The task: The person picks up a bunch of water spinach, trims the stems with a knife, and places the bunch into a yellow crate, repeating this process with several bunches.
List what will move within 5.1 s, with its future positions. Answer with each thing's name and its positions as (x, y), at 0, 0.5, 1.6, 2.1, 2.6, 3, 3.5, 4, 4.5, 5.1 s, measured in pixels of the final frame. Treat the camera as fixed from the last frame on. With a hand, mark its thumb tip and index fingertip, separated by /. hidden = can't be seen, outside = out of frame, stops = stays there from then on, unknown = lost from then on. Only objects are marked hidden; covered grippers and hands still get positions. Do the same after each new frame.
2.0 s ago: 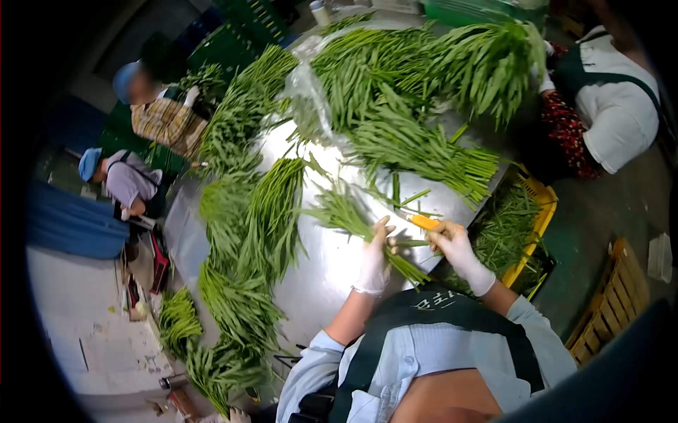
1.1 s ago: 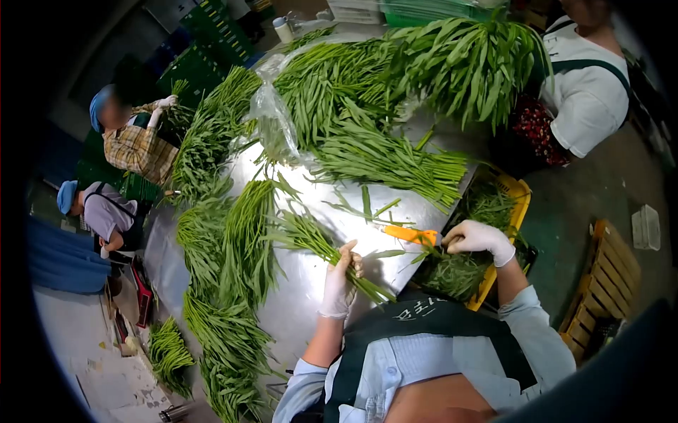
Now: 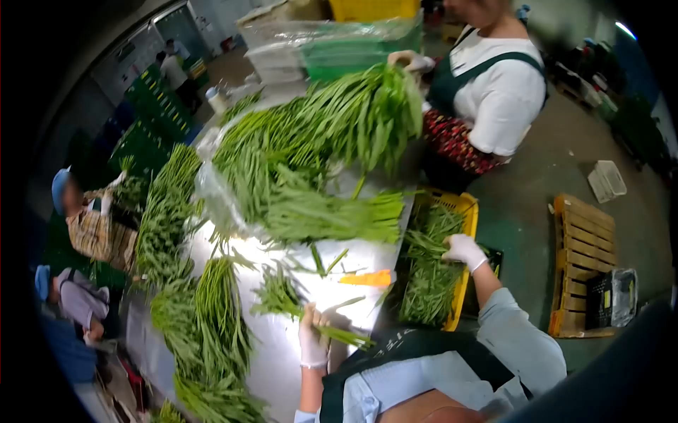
bunch of water spinach: (299, 310) (293, 316) (287, 317) (282, 307) (277, 304) (288, 292) (270, 307) (278, 298) (278, 306) (283, 293)
left hand: (307, 307)/(313, 307) (303, 312)/(312, 311) (292, 313)/(298, 310) (302, 302)/(304, 295) (298, 298)/(300, 296) (317, 299)/(319, 299) (286, 301)/(289, 301) (290, 296)/(297, 294) (278, 300)/(281, 297) (305, 294)/(311, 293)
right hand: (444, 255)/(447, 244) (369, 232)/(369, 227) (372, 250)/(374, 244) (360, 290)/(356, 292) (355, 317)/(353, 315) (328, 324)/(314, 291) (364, 313)/(360, 315) (358, 318)/(342, 302) (361, 321)/(354, 319) (324, 302)/(322, 298)

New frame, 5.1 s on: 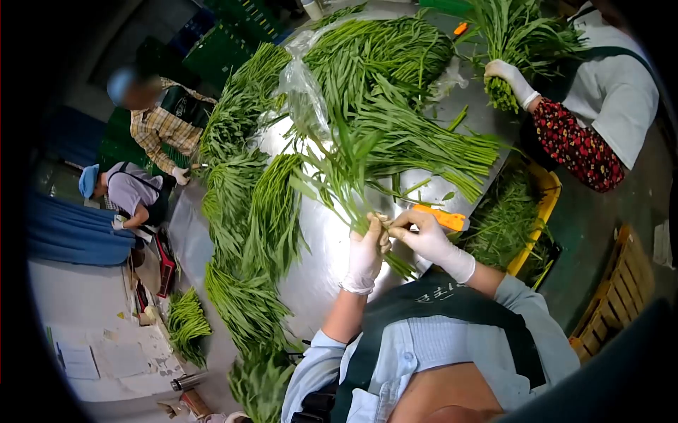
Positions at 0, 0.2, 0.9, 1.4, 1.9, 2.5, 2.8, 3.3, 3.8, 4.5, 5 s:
bunch of water spinach: (353, 209) (340, 218) (340, 218) (353, 223) (358, 216) (338, 224) (351, 223) (361, 202) (354, 216) (347, 224) (353, 222)
left hand: (377, 218)/(383, 218) (343, 215)/(352, 213) (356, 220)/(366, 222) (369, 223)/(379, 222) (385, 220)/(390, 215) (351, 218)/(357, 212) (369, 221)/(375, 216) (386, 212)/(391, 208) (369, 217)/(375, 215) (364, 224)/(374, 221) (372, 221)/(383, 216)
right hand: (393, 232)/(392, 228) (412, 262)/(412, 258) (431, 211)/(433, 209) (458, 175)/(461, 173) (409, 251)/(411, 244) (442, 247)/(438, 242) (447, 195)/(449, 190) (405, 237)/(405, 231) (416, 239)/(415, 246) (429, 201)/(430, 197) (473, 200)/(473, 197)

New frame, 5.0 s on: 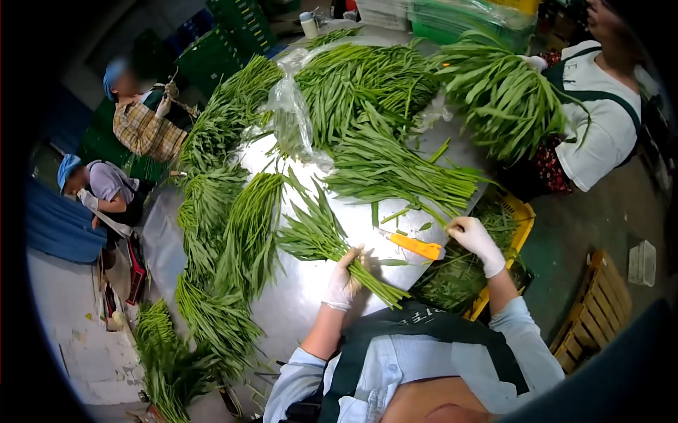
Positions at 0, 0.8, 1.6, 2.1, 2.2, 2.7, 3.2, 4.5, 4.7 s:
bunch of water spinach: (333, 249) (327, 244) (344, 227) (323, 238) (335, 235) (314, 247) (326, 251) (337, 245) (342, 240)
left hand: (352, 248)/(362, 244) (351, 248)/(354, 245) (384, 255)/(382, 251) (361, 250)/(357, 251) (376, 253)/(373, 253) (331, 247)/(335, 249) (343, 250)/(349, 251) (359, 250)/(360, 247) (369, 256)/(370, 253)
right hand: (451, 232)/(451, 228) (437, 221)/(434, 220) (377, 258)/(380, 239) (412, 281)/(412, 266) (393, 269)/(396, 255) (426, 274)/(425, 273) (445, 250)/(442, 247) (390, 277)/(392, 268) (385, 268)/(384, 254)

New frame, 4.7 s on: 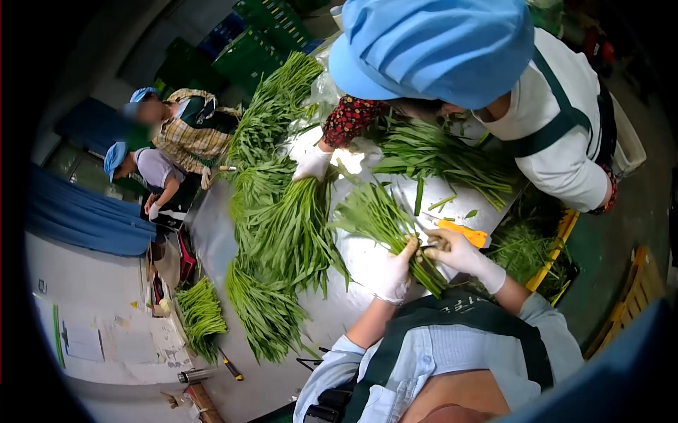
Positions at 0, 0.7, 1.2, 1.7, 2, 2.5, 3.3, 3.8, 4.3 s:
bunch of water spinach: (388, 225) (408, 219) (371, 232) (381, 235) (376, 229) (387, 220) (395, 237) (375, 236) (390, 230)
left hand: (414, 241)/(415, 238) (429, 243)/(430, 238) (387, 235)/(393, 234) (401, 241)/(404, 243) (408, 233)/(412, 228) (421, 241)/(424, 237) (413, 237)/(419, 233) (384, 229)/(389, 227) (422, 242)/(422, 236)
right hand: (429, 253)/(429, 239) (430, 240)/(427, 232) (483, 232)/(482, 229) (485, 194)/(483, 195) (455, 242)/(454, 240) (431, 248)/(425, 234) (438, 267)/(431, 246) (474, 291)/(472, 291) (422, 280)/(420, 265)

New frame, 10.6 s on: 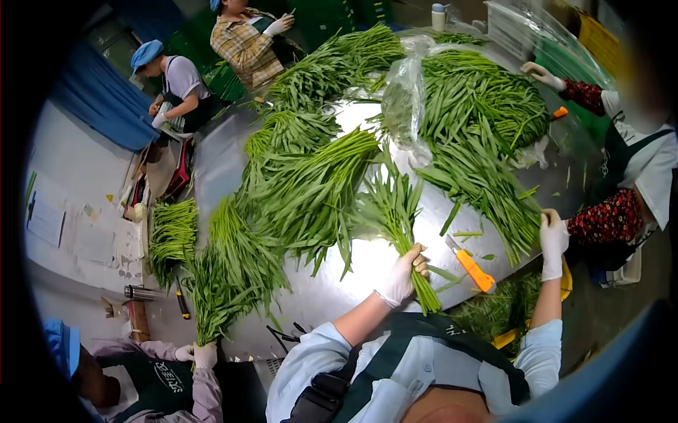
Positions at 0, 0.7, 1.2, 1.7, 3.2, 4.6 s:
bunch of water spinach: (400, 231) (418, 225) (396, 238) (414, 237) (410, 232) (413, 231)
left hand: (415, 244)/(421, 251) (446, 263)/(447, 259) (408, 232)/(413, 230) (432, 245)/(438, 241) (435, 254)/(437, 252) (444, 255)/(443, 249)
right hand: (545, 215)/(546, 214) (443, 287)/(445, 278) (452, 311)/(447, 311) (445, 295)/(445, 286) (485, 261)/(482, 258) (474, 279)/(464, 277)

